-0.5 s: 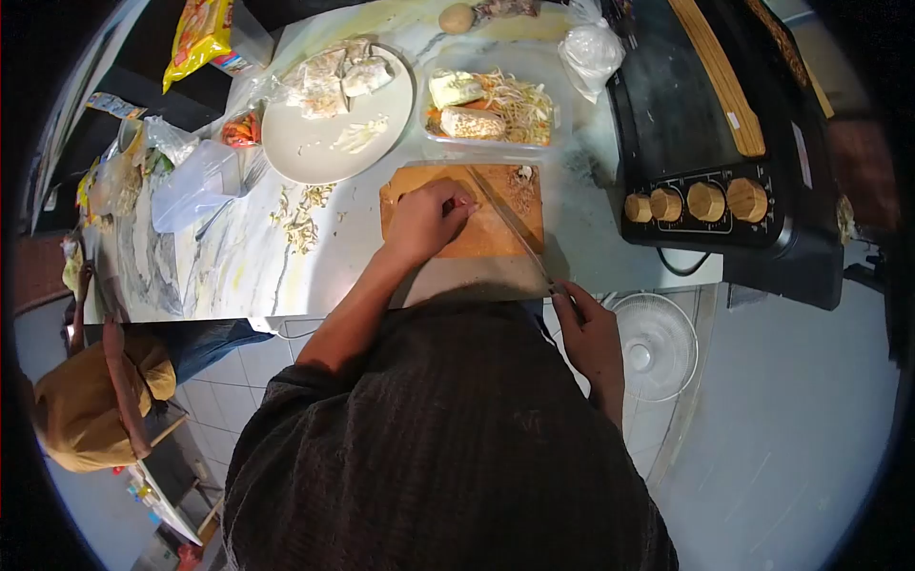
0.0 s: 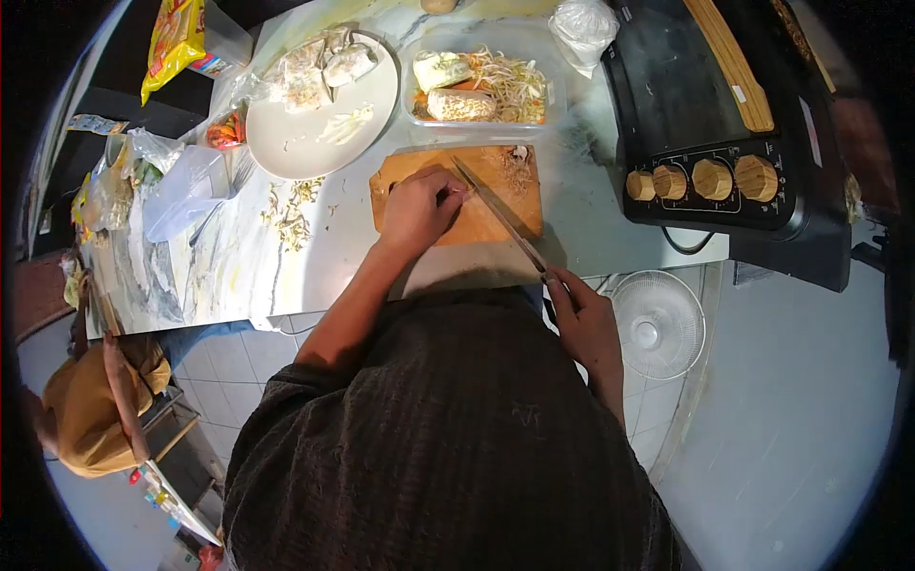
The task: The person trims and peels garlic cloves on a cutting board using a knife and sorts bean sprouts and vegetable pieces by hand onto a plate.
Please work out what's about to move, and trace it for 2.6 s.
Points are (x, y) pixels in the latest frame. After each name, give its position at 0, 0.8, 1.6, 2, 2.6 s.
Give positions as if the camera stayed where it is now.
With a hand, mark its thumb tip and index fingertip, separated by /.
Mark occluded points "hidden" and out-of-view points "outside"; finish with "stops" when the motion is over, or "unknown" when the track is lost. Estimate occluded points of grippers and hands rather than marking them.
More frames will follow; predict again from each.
kitchen knife: (512, 228) (510, 235) (545, 234) (518, 225) (510, 212)
left hand: (466, 197)/(457, 190) (457, 196)/(452, 190) (501, 61)/(480, 36) (322, 164)/(313, 162) (300, 191)/(287, 188)
right hand: (552, 282)/(552, 272) (543, 288)/(544, 273) (569, 292)/(571, 279) (554, 283)/(556, 267) (550, 269)/(551, 254)

